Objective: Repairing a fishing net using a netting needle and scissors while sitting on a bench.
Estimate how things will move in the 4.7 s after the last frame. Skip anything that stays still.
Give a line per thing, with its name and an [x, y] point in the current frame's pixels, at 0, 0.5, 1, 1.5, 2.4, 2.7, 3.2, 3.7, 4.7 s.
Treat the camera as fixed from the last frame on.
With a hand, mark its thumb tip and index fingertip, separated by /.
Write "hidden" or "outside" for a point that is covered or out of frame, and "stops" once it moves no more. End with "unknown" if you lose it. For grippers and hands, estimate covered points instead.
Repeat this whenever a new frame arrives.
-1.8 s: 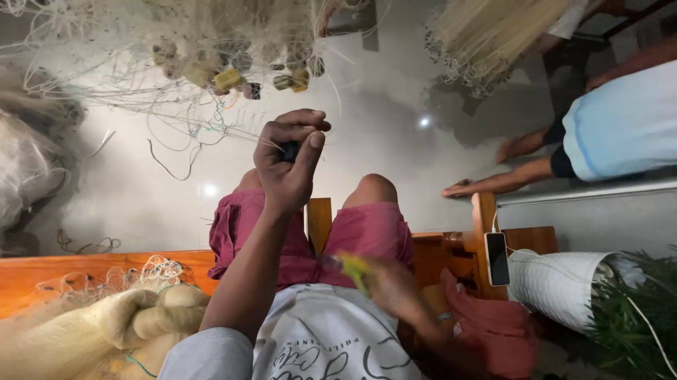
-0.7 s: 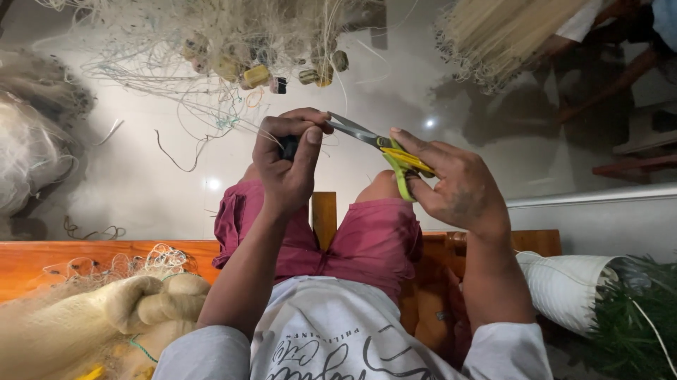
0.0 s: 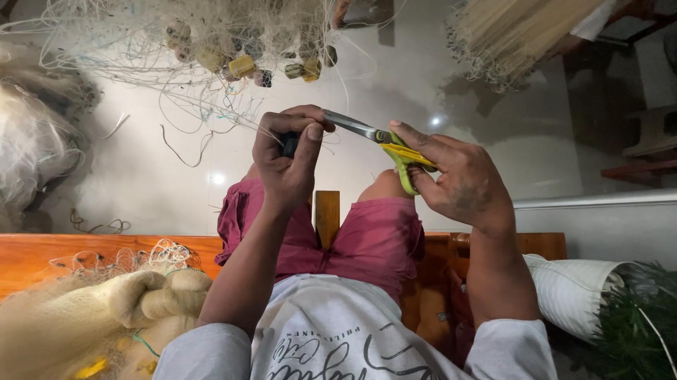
green-handled scissors: [385, 138] [410, 117] [417, 59] [450, 74] [456, 75] [434, 102] [422, 108] [419, 108] [470, 86]
yellow netting needle: [409, 155] [435, 126] [430, 78] [452, 99] [462, 97] [451, 120] [432, 133] [429, 135] [480, 107]
black and beige net float: [289, 144] [285, 134] hidden hidden [332, 104] [328, 111] [333, 114] [328, 115] [376, 106]
translucent fishing net with floats: [212, 40] [212, 36] [227, 26] [240, 16] [243, 18] [241, 15] [244, 19] [237, 17] [236, 10]
left hand: [319, 127]/[312, 127] [303, 118]/[304, 117] [310, 107]/[306, 110] [318, 92]/[315, 97] [363, 94]/[371, 90] [360, 99]/[370, 90] [365, 104]/[373, 93] [361, 99]/[367, 88] [348, 1]/outside
right hand: [419, 170]/[393, 124] [405, 141]/[409, 105] [375, 72]/[397, 52] [408, 84]/[429, 70] [414, 84]/[440, 68] [411, 115]/[449, 79] [415, 114]/[435, 84] [414, 114]/[431, 82] [431, 87]/[451, 77]

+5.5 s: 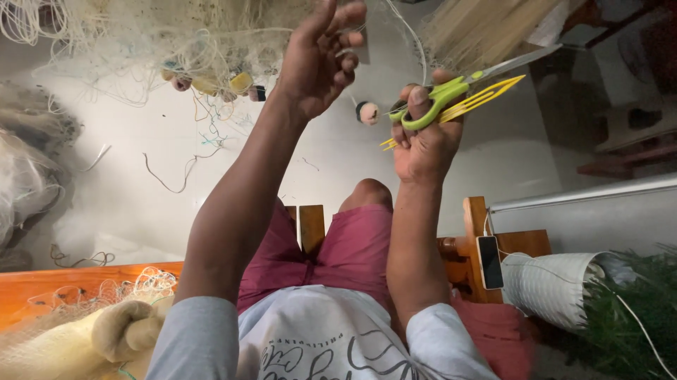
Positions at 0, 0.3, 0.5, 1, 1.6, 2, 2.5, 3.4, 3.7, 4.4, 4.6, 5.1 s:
green-handled scissors: [453, 89] [476, 88] [481, 87] [473, 91] [447, 91] [442, 93] [410, 99] [403, 97] [391, 92] [361, 99] stops
yellow netting needle: [457, 110] [478, 107] [481, 105] [475, 108] [449, 109] [445, 110] [419, 114] [411, 112] [402, 107] [371, 119] [370, 120] [373, 124]
black and beige net float: [366, 112] [385, 107] [390, 101] [389, 109] [368, 118] [365, 113] [341, 126] [328, 130] [319, 126] [320, 122] stops
translucent fishing net with floats: [206, 40] [207, 44] [211, 47] [216, 44] [215, 44] [214, 47] [204, 54] [208, 50] [208, 50] [210, 53] [210, 55] [215, 59]
left hand: outside/[363, 12] [293, 22]/[306, 23] [291, 50]/[304, 57] [305, 51]/[292, 64] [315, 73]/[329, 58] [303, 84]/[306, 83] [311, 79]/[275, 97] [328, 100]/[296, 107] [321, 93]/[292, 100] [320, 94]/[288, 101] [320, 95]/[288, 104] [324, 100]/[295, 107]
right hand: [417, 91]/[435, 80] [443, 85]/[460, 77] [450, 81]/[466, 76] [443, 86]/[458, 80] [416, 90]/[429, 82] [412, 92]/[427, 83] [382, 103]/[396, 93] [372, 101]/[388, 90] [361, 101]/[376, 84] [377, 118]/[379, 79] [376, 121]/[379, 80] [378, 124]/[382, 83]

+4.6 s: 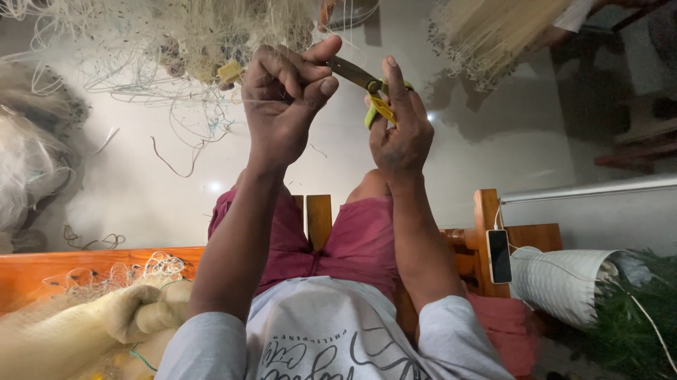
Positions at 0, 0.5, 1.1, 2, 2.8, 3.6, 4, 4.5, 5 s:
green-handled scissors: [373, 87] [378, 92] [385, 94] [386, 78] [323, 113] [332, 113] [320, 230] [299, 276] [302, 278]
yellow netting needle: [382, 109] [385, 113] [397, 113] [402, 88] [341, 127] [346, 128] [333, 234] [310, 274] [299, 274]
black and beige net float: [328, 111] [325, 110] [323, 109] hidden [311, 115] [301, 114] [258, 93] [303, 74] [248, 79]
translucent fishing net with floats: [209, 37] [215, 41] [218, 38] [205, 33] [195, 47] [203, 44] [209, 27] [215, 18] [237, 21]
left hand: [330, 82]/[295, 92] [334, 87]/[302, 95] [320, 85]/[295, 89] [231, 65]/[256, 54] [252, 98]/[270, 93] [254, 96]/[275, 96] [178, 65]/[198, 74] [205, 58]/[200, 58] [224, 59]/[176, 37]
right hand: [389, 110]/[394, 65] [390, 113]/[396, 68] [380, 106]/[398, 68] [361, 80]/[376, 67] [327, 123]/[334, 82] [327, 122]/[340, 83] [338, 235]/[327, 238] [332, 272]/[303, 266] [317, 275]/[290, 271]

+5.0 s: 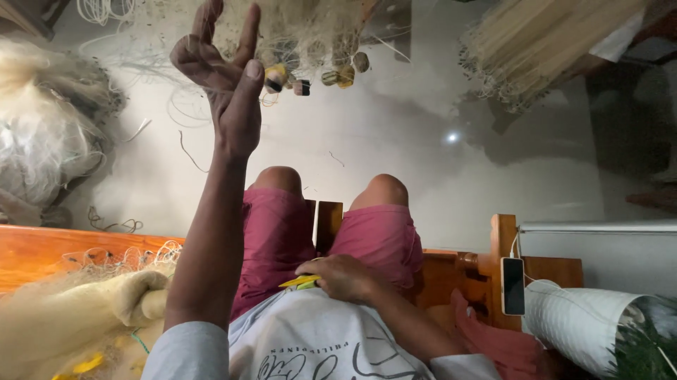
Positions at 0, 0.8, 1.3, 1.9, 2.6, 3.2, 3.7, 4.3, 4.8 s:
green-handled scissors: [306, 284] [301, 268] stops
yellow netting needle: [304, 280] [396, 114] [378, 85] [447, 125] [454, 136] [422, 128] [443, 69] [460, 45] [580, 99]
black and beige net float: [274, 82] [376, 93] [362, 175] [358, 109] [325, 134] [290, 119] [293, 144] [293, 133] [244, 127]
translucent fishing net with floats: [270, 27] [243, 16] [234, 20] [256, 33] [258, 38] [241, 38] [242, 42] [248, 50] [249, 51]
left hand: [254, 62]/[211, 38] [298, 96]/[270, 93] [294, 109]/[271, 94] [311, 156]/[322, 130] [347, 125]/[354, 122] [308, 113]/[319, 123] [360, 142]/[314, 149] [357, 120]/[324, 132] [303, 115]/[293, 123]
right hand: [321, 283]/[295, 276] [403, 103]/[344, 105] [361, 70]/[318, 83] [407, 109]/[403, 101] [423, 115]/[420, 109] [387, 114]/[385, 111] [492, 46]/[415, 35] [529, 13]/[464, 28] outside/[645, 41]

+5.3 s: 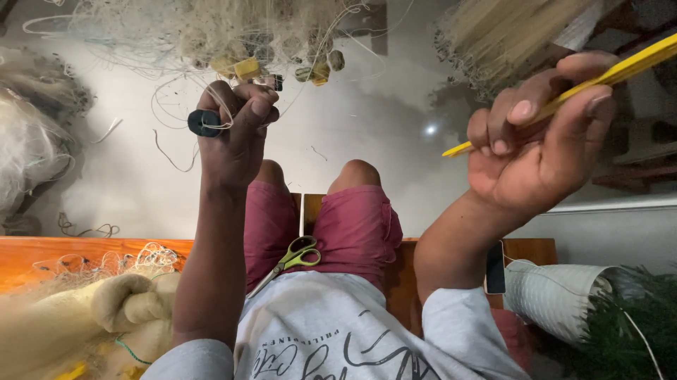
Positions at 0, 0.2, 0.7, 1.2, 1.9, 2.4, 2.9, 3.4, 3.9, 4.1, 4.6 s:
yellow netting needle: [571, 95] [576, 104] [558, 105] [316, 126] [360, 109] [331, 125] [366, 105] [378, 94] [434, 79] [408, 83] [385, 76]
black and beige net float: [205, 122] [208, 126] [214, 129] [230, 132] [228, 130] [237, 134] [231, 132] [231, 132] [223, 126] [240, 128] [245, 120]
translucent fishing net with floats: [222, 34] [210, 33] [185, 36] [181, 36] [197, 36] [201, 38] [195, 38] [195, 39] [200, 43] [205, 42] [215, 41]
left hand: [264, 104]/[234, 122] [266, 106]/[235, 125] [277, 112]/[243, 130] [295, 117]/[260, 137] [295, 118]/[260, 137] [298, 120]/[265, 135] [270, 111]/[266, 133] [299, 116]/[263, 132] [292, 114]/[255, 133] [294, 110]/[272, 133] [306, 104]/[305, 108]
right hand: [598, 99]/[567, 71] [617, 102]/[578, 77] [498, 90]/[512, 92] [304, 123]/[293, 108] [331, 102]/[324, 99] [306, 130]/[303, 103] [324, 102]/[319, 105] [329, 91]/[331, 90] [373, 73]/[373, 77] [349, 86]/[349, 89] [330, 81]/[330, 82]

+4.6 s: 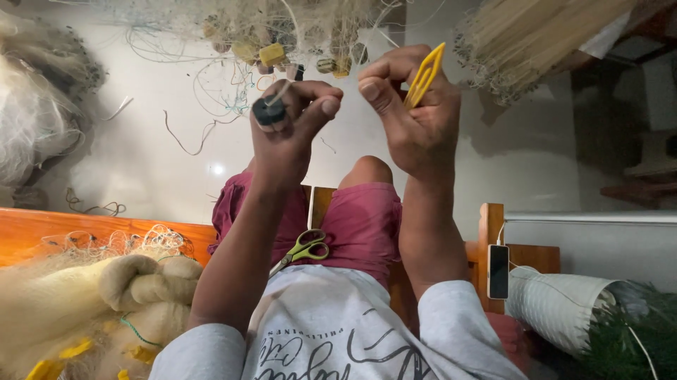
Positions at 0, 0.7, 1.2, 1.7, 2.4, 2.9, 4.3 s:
yellow netting needle: [423, 78] [418, 92] [386, 96] [395, 88] [405, 73] [411, 73] [410, 81]
black and beige net float: [271, 113] [266, 116] [257, 115] [260, 115] [264, 112] [267, 113] [266, 118]
translucent fishing net with floats: [249, 30] [249, 27] [239, 28] [225, 28] [235, 26] [236, 28] [226, 30]
left hand: [335, 100]/[332, 105] [327, 100]/[291, 126] [323, 107]/[285, 127] [321, 102]/[288, 126] [323, 92]/[292, 119] [321, 89]/[319, 91] [322, 96]/[294, 126]
right hand: [365, 79]/[363, 79] [367, 107]/[379, 66] [342, 91]/[343, 96] [354, 83]/[348, 84] [354, 77]/[351, 78] [361, 69]/[357, 75] [354, 85]/[348, 88]

